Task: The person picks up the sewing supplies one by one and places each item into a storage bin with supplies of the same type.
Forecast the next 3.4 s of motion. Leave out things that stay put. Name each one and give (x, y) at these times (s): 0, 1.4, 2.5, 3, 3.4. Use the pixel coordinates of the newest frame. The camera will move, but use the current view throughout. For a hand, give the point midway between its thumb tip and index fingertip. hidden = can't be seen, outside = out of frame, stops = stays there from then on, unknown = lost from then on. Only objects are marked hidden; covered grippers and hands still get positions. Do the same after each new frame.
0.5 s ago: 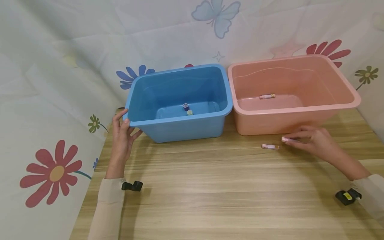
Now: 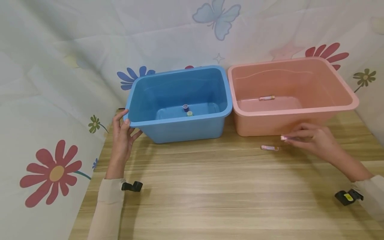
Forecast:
small pink and white sewing tool: (287, 138) (288, 130) (295, 104) (296, 89) (298, 77)
right hand: (281, 140) (283, 134) (289, 109) (294, 94) (295, 81)

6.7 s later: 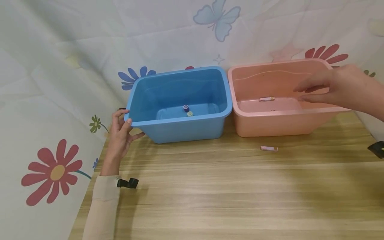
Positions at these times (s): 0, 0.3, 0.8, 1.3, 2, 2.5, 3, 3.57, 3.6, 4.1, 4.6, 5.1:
right hand: (297, 99) (293, 111) (287, 130) (278, 140) (263, 146) (260, 147) (258, 148) (258, 149) (258, 149) (258, 149) (258, 147) (258, 144)

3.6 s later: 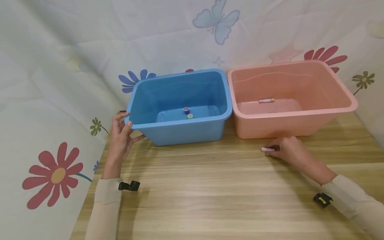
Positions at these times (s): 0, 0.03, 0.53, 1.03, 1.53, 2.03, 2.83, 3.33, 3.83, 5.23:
small pink and white sewing tool: (269, 149) (269, 149) (267, 150) (267, 147) (266, 143) (266, 141) (270, 133) (279, 121) (286, 102) (281, 80)
right hand: (259, 150) (259, 151) (258, 151) (259, 148) (258, 145) (259, 143) (262, 136) (271, 124) (282, 108) (277, 85)

